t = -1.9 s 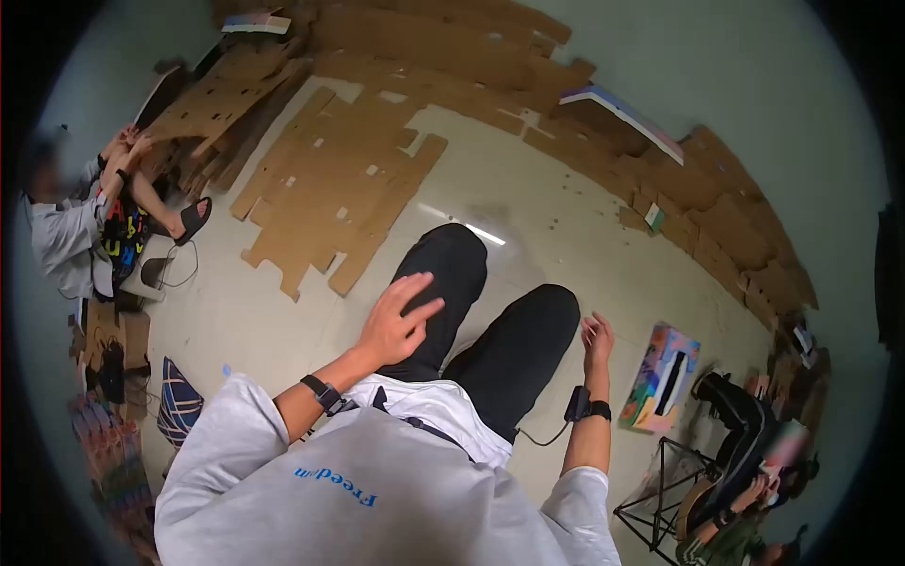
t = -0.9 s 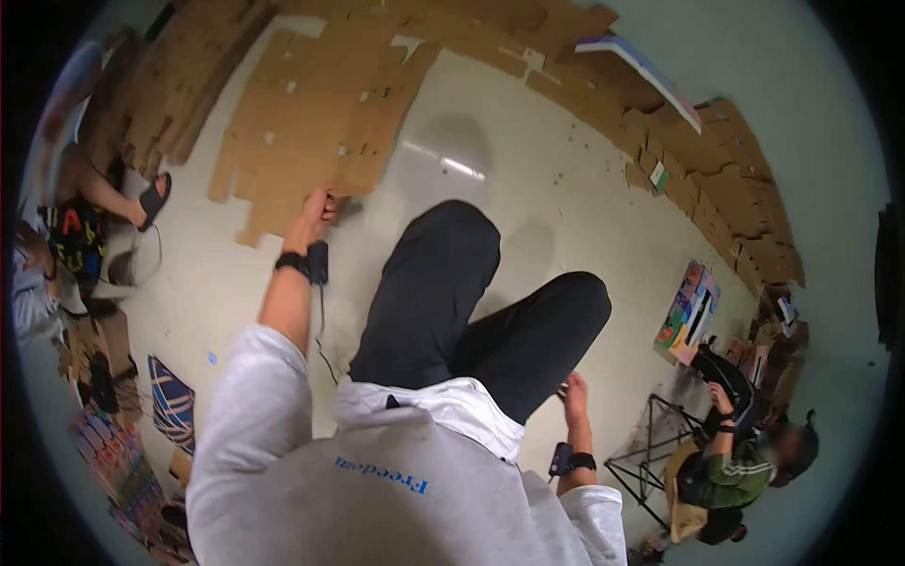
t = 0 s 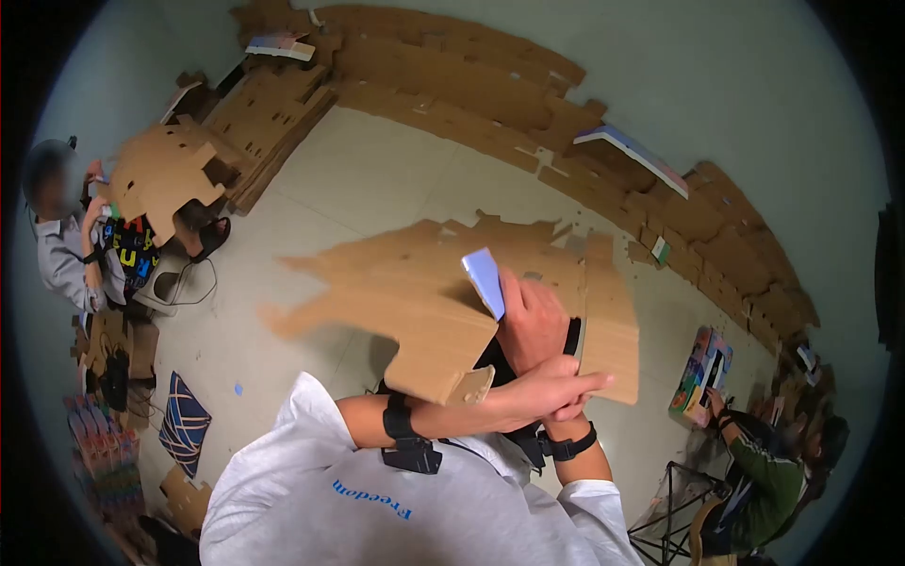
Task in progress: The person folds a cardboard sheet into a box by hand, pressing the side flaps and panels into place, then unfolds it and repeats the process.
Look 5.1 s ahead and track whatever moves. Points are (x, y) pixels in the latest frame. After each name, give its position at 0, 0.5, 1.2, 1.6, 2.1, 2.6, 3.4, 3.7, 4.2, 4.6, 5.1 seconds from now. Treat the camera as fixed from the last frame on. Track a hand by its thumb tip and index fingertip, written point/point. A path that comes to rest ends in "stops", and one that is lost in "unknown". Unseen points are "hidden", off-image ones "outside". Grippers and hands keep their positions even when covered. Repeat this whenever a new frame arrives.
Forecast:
printed cardboard box blank: (460, 290) (527, 284) (587, 273) (624, 257) (605, 252) (607, 251) (622, 265) (638, 274) (641, 276) (644, 266) (641, 267)
left hand: (611, 372)/(579, 397) (393, 339)/(383, 287) (499, 365)/(512, 339) (526, 362)/(537, 339) (497, 333)/(509, 299) (478, 321)/(479, 279) (519, 334)/(526, 328) (571, 371)/(575, 367) (576, 370)/(573, 304) (564, 331)/(531, 267) (565, 296)/(560, 270)
right hand: (497, 303)/(504, 280) (547, 410)/(545, 385) (610, 443)/(632, 412) (660, 384)/(659, 375) (618, 345)/(637, 315) (619, 345)/(641, 324) (627, 349)/(647, 327) (626, 350)/(647, 329) (631, 350)/(647, 330) (676, 347)/(665, 336) (654, 338)/(663, 323)

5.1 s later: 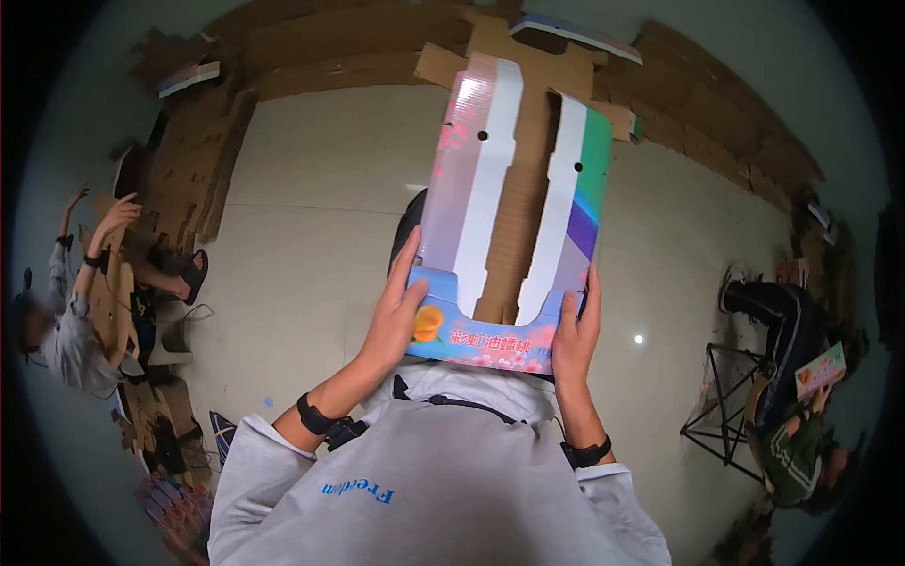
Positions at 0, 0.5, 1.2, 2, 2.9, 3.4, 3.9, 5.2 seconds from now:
printed cardboard box blank: (513, 226) (511, 255) (504, 271) (518, 262) (502, 264) (497, 272) (501, 270) (647, 302)
left hand: (424, 276)/(417, 234) (414, 320)/(394, 271) (518, 153)/(492, 144) (424, 117)/(440, 116) (458, 135)/(488, 116) (449, 144)/(455, 119) (488, 316)/(508, 259) (389, 288)/(398, 284)
right hand: (574, 291)/(589, 264) (566, 341)/(579, 313) (568, 156)/(596, 163) (630, 163)/(619, 157) (620, 168)/(607, 168) (616, 183)/(608, 173) (570, 278)/(621, 246) (639, 332)/(631, 315)

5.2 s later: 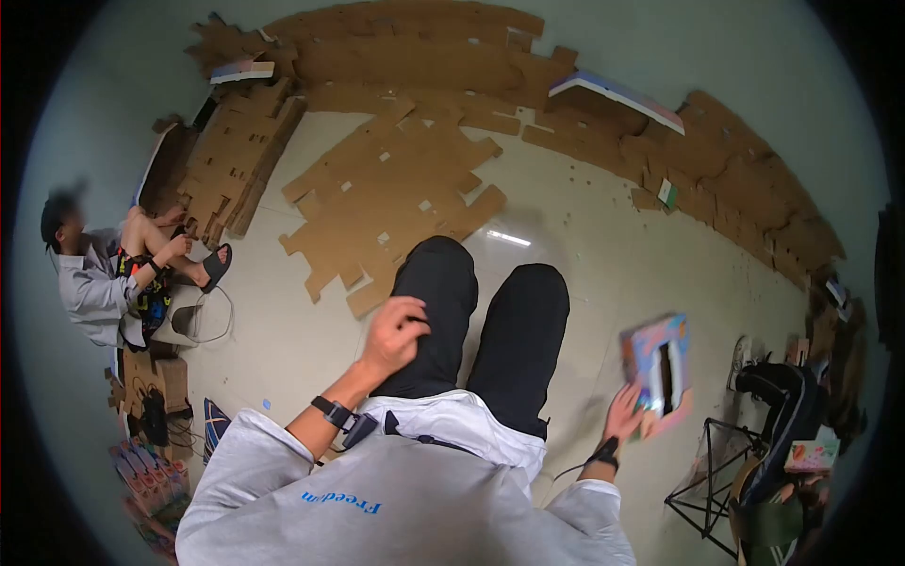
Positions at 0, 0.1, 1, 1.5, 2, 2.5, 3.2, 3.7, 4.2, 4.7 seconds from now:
printed cardboard box blank: (659, 374) (686, 351) (727, 285) stops
printed cardboard box blank: (389, 198) (389, 198) (386, 196) (423, 196) (430, 276) (476, 290) (503, 278) (495, 285) (472, 286) (470, 279)
left hand: (414, 328)/(424, 326) (389, 305)/(398, 299) (371, 267)/(372, 272) (462, 236)/(441, 268) (443, 536)/(411, 519) (395, 402)/(384, 339) (418, 391)/(431, 324) (421, 388)/(435, 338) (421, 395)/(441, 348) (315, 345)/(319, 314)
right hand: (646, 403)/(641, 386) (651, 366)/(648, 352) (594, 367)/(591, 367) (434, 316)/(432, 276) (490, 324)/(478, 302) (504, 438)/(507, 423) (579, 435)/(609, 410) (612, 430)/(616, 409) (510, 393)/(509, 379) (532, 371)/(561, 343)

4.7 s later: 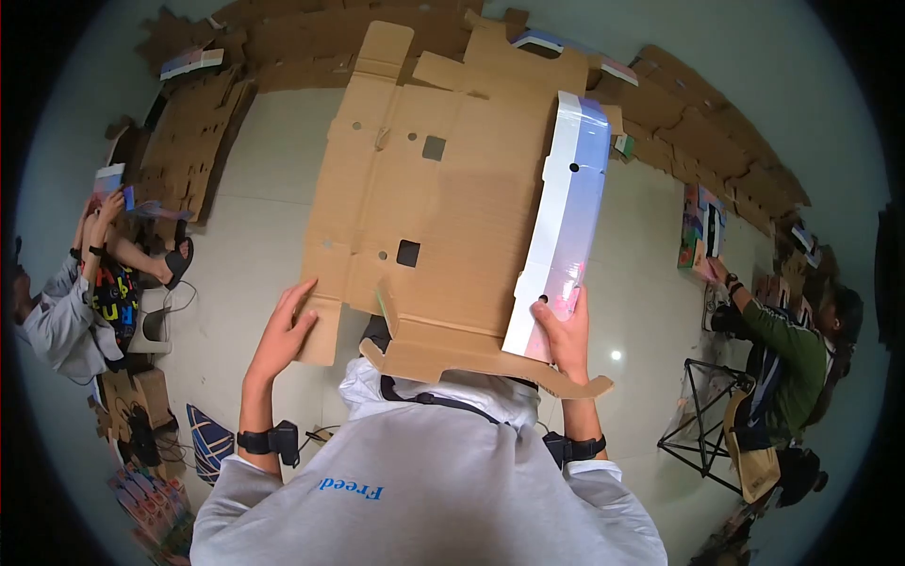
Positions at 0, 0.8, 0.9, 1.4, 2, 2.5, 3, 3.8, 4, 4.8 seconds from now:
printed cardboard box blank: (467, 219) (502, 239) (500, 252) (504, 244) (512, 243) (509, 242) (507, 244) (481, 278) (483, 272) (489, 254)
left hand: (314, 311)/(314, 278) (444, 362)/(435, 350) (443, 367)/(441, 361) (417, 366)/(428, 319) (414, 316)/(405, 280) (419, 304)/(414, 281) (424, 293)/(411, 257) (476, 162)/(460, 132) (480, 150)/(467, 134) (437, 82)/(445, 75)
right hand: (536, 306)/(559, 278) (526, 336)/(557, 290) (522, 346)/(557, 299) (531, 346)/(566, 301) (571, 340)/(573, 328) (562, 331)/(562, 331) (560, 320)/(569, 299) (527, 177)/(537, 148) (537, 168)/(541, 151) (605, 129)/(601, 133)

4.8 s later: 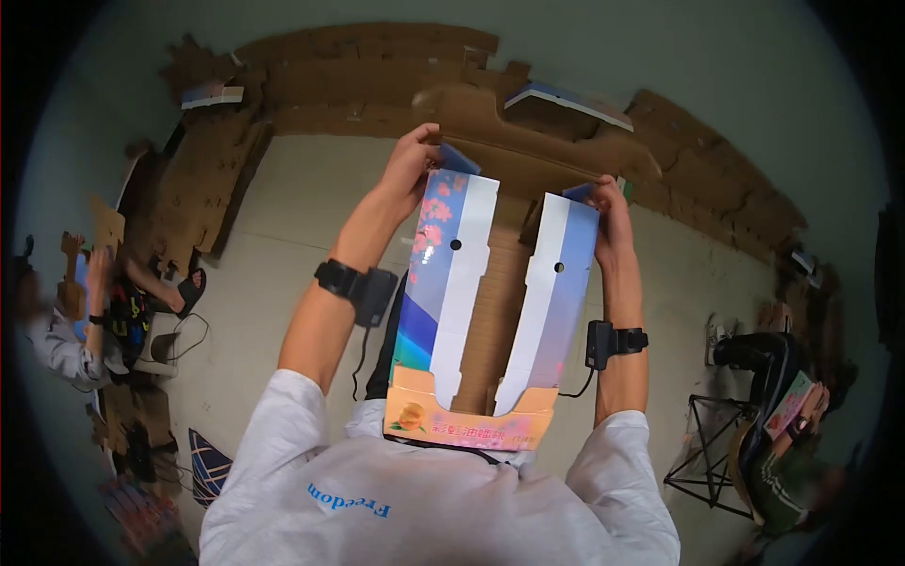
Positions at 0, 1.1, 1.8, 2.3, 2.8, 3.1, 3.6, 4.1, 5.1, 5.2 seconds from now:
printed cardboard box blank: (492, 304) (495, 320) (507, 300) (506, 297) (504, 316) (502, 329) (480, 324) (441, 364) (567, 402) (595, 391)
left hand: (445, 144)/(452, 137) (469, 192)/(487, 197) (488, 320)/(498, 262) (480, 303)/(485, 250) (468, 360)/(479, 327) (465, 338)/(479, 310) (457, 334)/(465, 263) (442, 315)/(488, 285) (436, 367)/(453, 351) (431, 367)/(451, 349)
right hand: (601, 182)/(597, 186) (604, 235)/(589, 232) (517, 317)/(560, 272) (532, 315)/(565, 278) (501, 388)/(537, 349) (518, 360)/(525, 357) (543, 260)/(561, 230) (479, 386)/(500, 357) (526, 418)/(544, 393) (561, 409)/(581, 386)

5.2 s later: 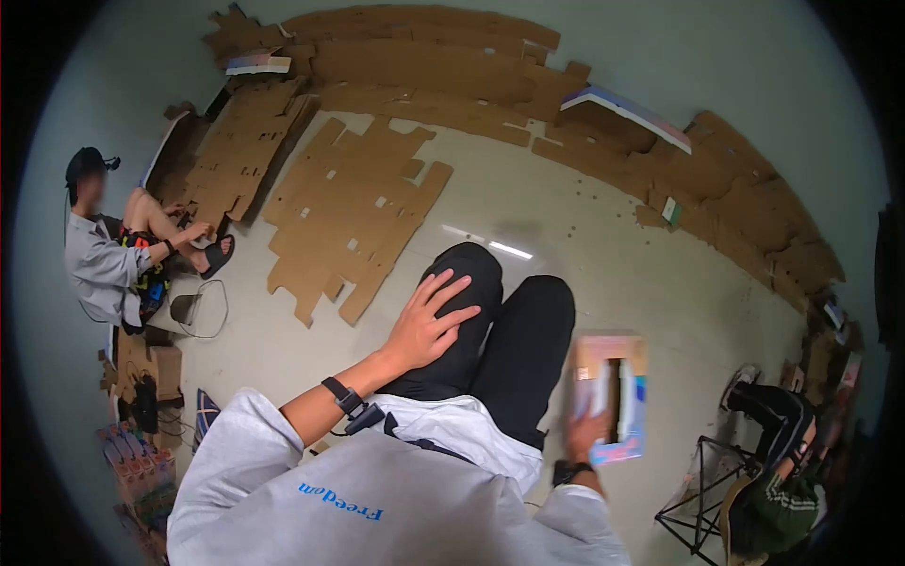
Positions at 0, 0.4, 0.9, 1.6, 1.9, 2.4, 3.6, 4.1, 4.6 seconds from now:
printed cardboard box blank: (609, 398) (805, 364) stops
printed cardboard box blank: (353, 212) (353, 212) (349, 196) (338, 179) (483, 191) (514, 235) (548, 239) (527, 216) (512, 205)
left hand: (453, 327)/(477, 311) (366, 278)/(353, 273) (342, 293)/(352, 298) (423, 170)/(414, 189) (555, 233)/(541, 272) (430, 333)/(423, 305) (430, 359)/(454, 332) (423, 348)/(449, 329) (338, 302)/(353, 282)
right hand: (572, 417)/(596, 396) (599, 367)/(596, 363) (561, 430)/(555, 431) (502, 296)/(509, 268) (463, 278)/(453, 238) (556, 335)/(557, 323) (616, 404)/(636, 369) (513, 356)/(534, 343) (542, 349)/(584, 304)

